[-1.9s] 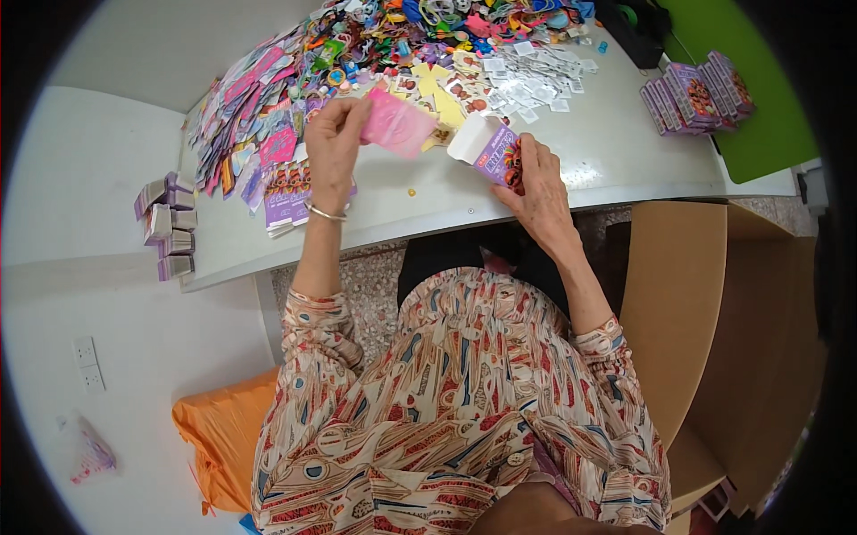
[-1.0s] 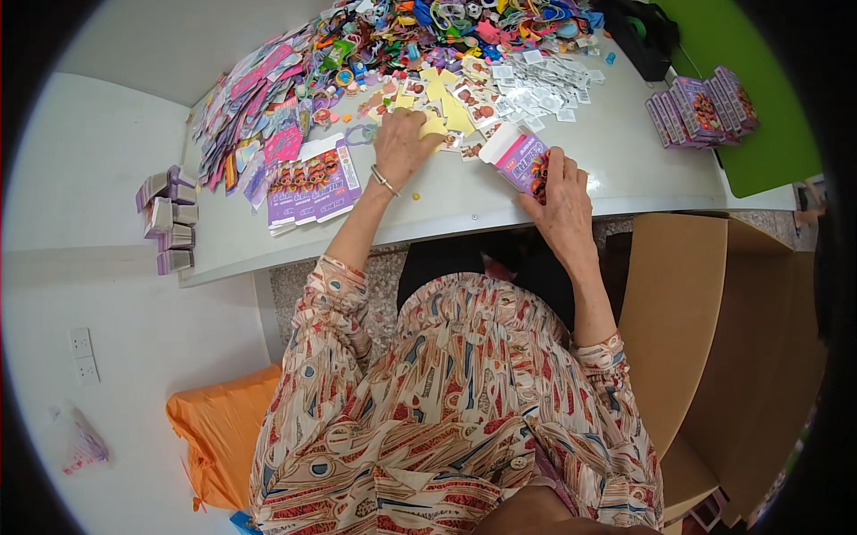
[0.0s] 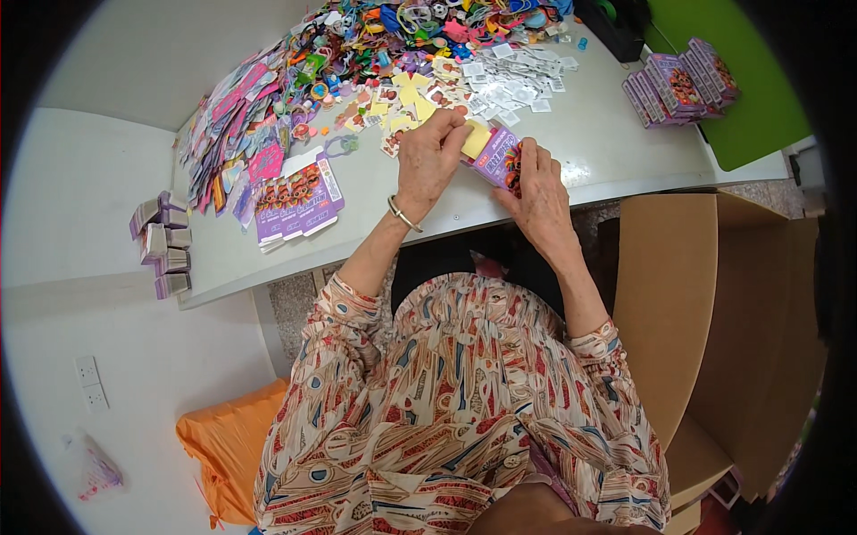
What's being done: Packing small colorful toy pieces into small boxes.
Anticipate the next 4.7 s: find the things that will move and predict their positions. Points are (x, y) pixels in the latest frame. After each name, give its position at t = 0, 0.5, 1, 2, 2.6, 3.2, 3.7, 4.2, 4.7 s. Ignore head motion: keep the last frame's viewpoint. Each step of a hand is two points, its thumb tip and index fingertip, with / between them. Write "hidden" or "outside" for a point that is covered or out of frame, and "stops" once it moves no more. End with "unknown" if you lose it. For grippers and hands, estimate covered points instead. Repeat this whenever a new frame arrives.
purple printed toy box: (497, 156) (516, 148) (593, 130) (588, 146) (572, 144) (522, 146) (502, 144) (491, 151) (483, 157)
pink card packet: (493, 138) (506, 131) (597, 113) (588, 127) (567, 126) (527, 125) (492, 126) (478, 136) hidden
lilac and green keychain toy: (341, 146) (341, 146) (341, 146) (341, 146) (341, 146) (341, 146) (346, 140) (352, 119) (394, 120)
left hand: (468, 129)/(465, 125) (415, 94)/(418, 96) (455, 107)/(450, 96) (468, 64)/(461, 62) (464, 62)/(458, 61) (499, 124)/(500, 112) (358, 141)/(345, 132) (360, 134)/(354, 131) (476, 122)/(468, 115)
right hand: (502, 194)/(525, 142) (507, 182)/(536, 137) (564, 149)/(595, 130) (563, 162)/(606, 142) (552, 166)/(594, 139) (511, 171)/(543, 130) (491, 173)/(523, 133) (486, 181)/(517, 132) (477, 189)/(506, 135)

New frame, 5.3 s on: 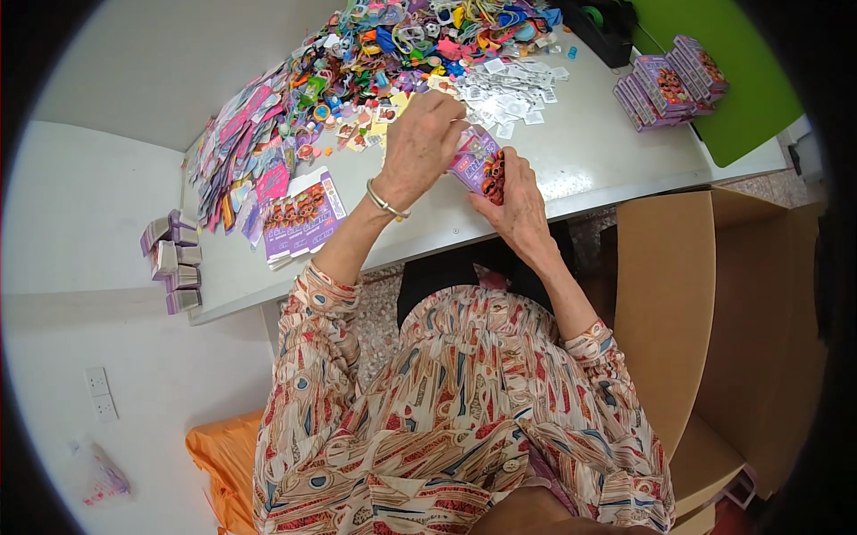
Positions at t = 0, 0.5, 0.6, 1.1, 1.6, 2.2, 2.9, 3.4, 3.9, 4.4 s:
purple printed toy box: (479, 165) (485, 167) (483, 166) (486, 166) (479, 169) (491, 163) (498, 173) (502, 167) stops
left hand: (462, 127)/(460, 117) (482, 154)/(470, 138) (476, 145)/(466, 133) (465, 158)/(470, 141) (468, 129)/(468, 123) (468, 165)/(468, 148) (487, 175)/(494, 148) (490, 184)/(499, 158) (491, 158)/(492, 143) (490, 171)/(499, 149)
right hand: (474, 198)/(504, 149) (475, 198)/(504, 152) (475, 198)/(504, 151) (473, 198)/(508, 151) (473, 199)/(508, 153) (470, 192)/(517, 138) stops

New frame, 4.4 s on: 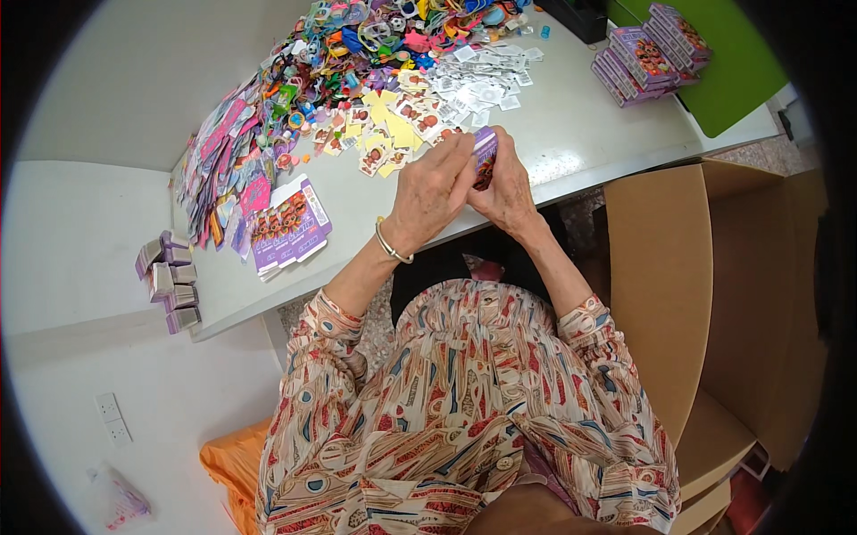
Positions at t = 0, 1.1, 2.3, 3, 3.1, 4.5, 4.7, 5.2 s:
purple printed toy box: (482, 158) (572, 116) stops
purple printed toy box: (301, 218) (301, 218) (450, 178) (459, 200) (460, 200) (467, 205) (469, 206) (492, 189)
left hand: (466, 163)/(473, 140) (346, 198)/(310, 164) (425, 173)/(408, 145) (444, 205)/(444, 148) (445, 209)/(446, 148) (434, 196)/(441, 178) (439, 202)/(446, 182) (465, 186)/(479, 180)
right hand: (455, 179)/(491, 127) (554, 120)/(590, 76) (431, 200)/(462, 156) (449, 227)/(451, 185) (450, 229)/(452, 186) (450, 230)/(470, 192) (452, 230)/(470, 191) (469, 225)/(487, 152)

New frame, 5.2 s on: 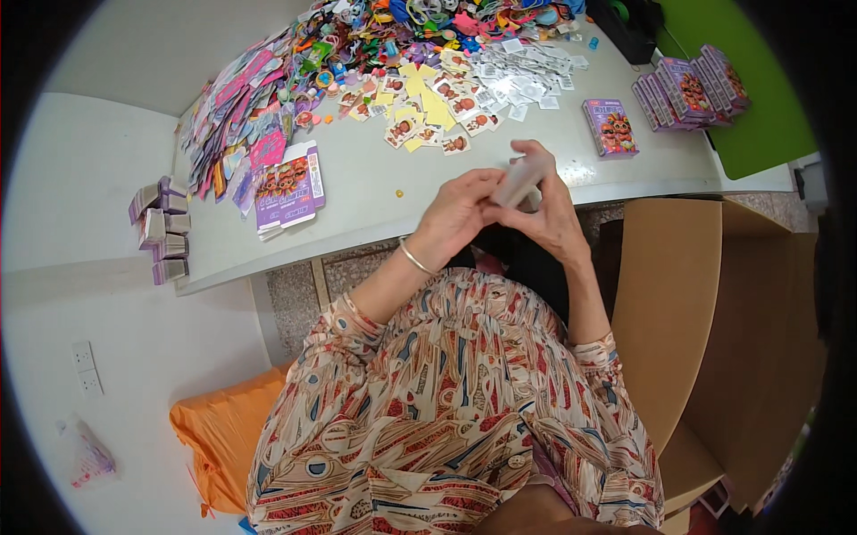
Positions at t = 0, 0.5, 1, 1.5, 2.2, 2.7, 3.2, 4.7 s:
purple printed toy box: (520, 183) (537, 159) (526, 153) (522, 152) (527, 152) (520, 152) (519, 155) (548, 148)
pink card packet with blue print: (268, 150) (268, 150) (268, 150) (263, 153) (284, 137) (314, 79) (501, 110) (548, 131)
left hand: (492, 175)/(506, 172) (462, 154)/(450, 140) (371, 111)/(358, 99) (298, 127)/(284, 127) (272, 118)/(264, 120) (289, 56)/(289, 62) (456, 86)/(455, 89) (437, 115)/(434, 109)
right hand: (491, 215)/(520, 146) (519, 180)/(555, 132) (515, 182)/(547, 138) (515, 179)/(546, 136) (518, 180)/(550, 136) (515, 179)/(546, 137) (506, 182)/(545, 138) (533, 174)/(566, 142)

